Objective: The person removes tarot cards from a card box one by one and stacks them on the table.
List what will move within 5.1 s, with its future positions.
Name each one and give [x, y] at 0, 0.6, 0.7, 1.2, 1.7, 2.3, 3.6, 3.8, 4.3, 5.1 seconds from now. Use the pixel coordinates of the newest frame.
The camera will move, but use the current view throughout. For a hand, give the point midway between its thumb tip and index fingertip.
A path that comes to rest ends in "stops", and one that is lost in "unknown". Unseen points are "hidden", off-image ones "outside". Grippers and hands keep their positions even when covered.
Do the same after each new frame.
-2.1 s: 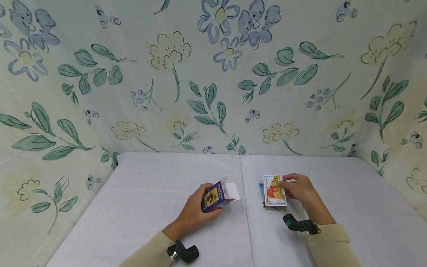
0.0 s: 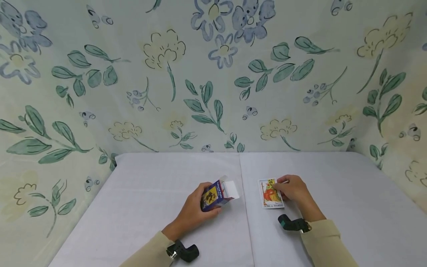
right hand: [281, 186] [280, 186] [280, 185] [278, 184] [279, 184] [279, 184] [279, 185] [279, 184] [272, 179] [253, 175]

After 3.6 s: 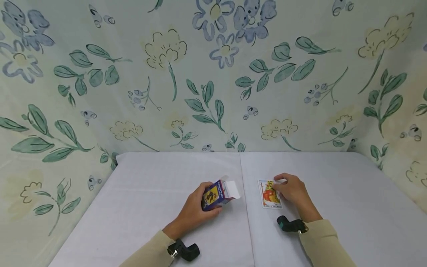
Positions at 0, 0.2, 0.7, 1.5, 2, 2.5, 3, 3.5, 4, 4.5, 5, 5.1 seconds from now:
right hand: [279, 185] [280, 184] [273, 179] [253, 174] [241, 177] [236, 181] [233, 187] [231, 190] stops

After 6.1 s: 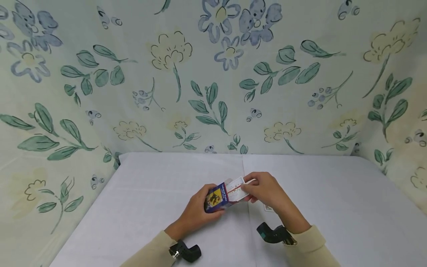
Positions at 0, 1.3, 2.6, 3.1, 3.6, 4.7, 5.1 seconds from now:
white tarot card with a wand: [236, 189] [258, 177] [274, 183] [276, 186] [277, 189] [273, 193] [273, 193]
right hand: [245, 184] [275, 170] [285, 169] [285, 172] [285, 174] [282, 182] [281, 182]

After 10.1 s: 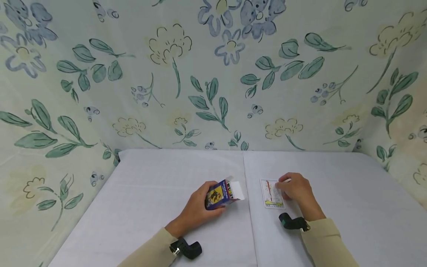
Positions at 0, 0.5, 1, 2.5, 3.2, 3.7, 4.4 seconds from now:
right hand: [284, 185] [285, 184] [281, 177] [240, 187] [236, 193] [237, 193] [243, 189]

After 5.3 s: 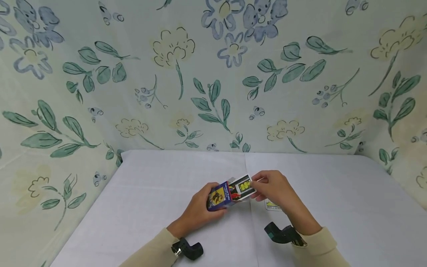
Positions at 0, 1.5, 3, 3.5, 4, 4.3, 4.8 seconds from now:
black tarot card with yellow pentacles: [242, 188] [255, 177] [272, 178] [272, 179] [273, 181] [274, 182] [277, 185]
right hand: [254, 183] [275, 170] [281, 168] [282, 167] [283, 168] [285, 168] [288, 171]

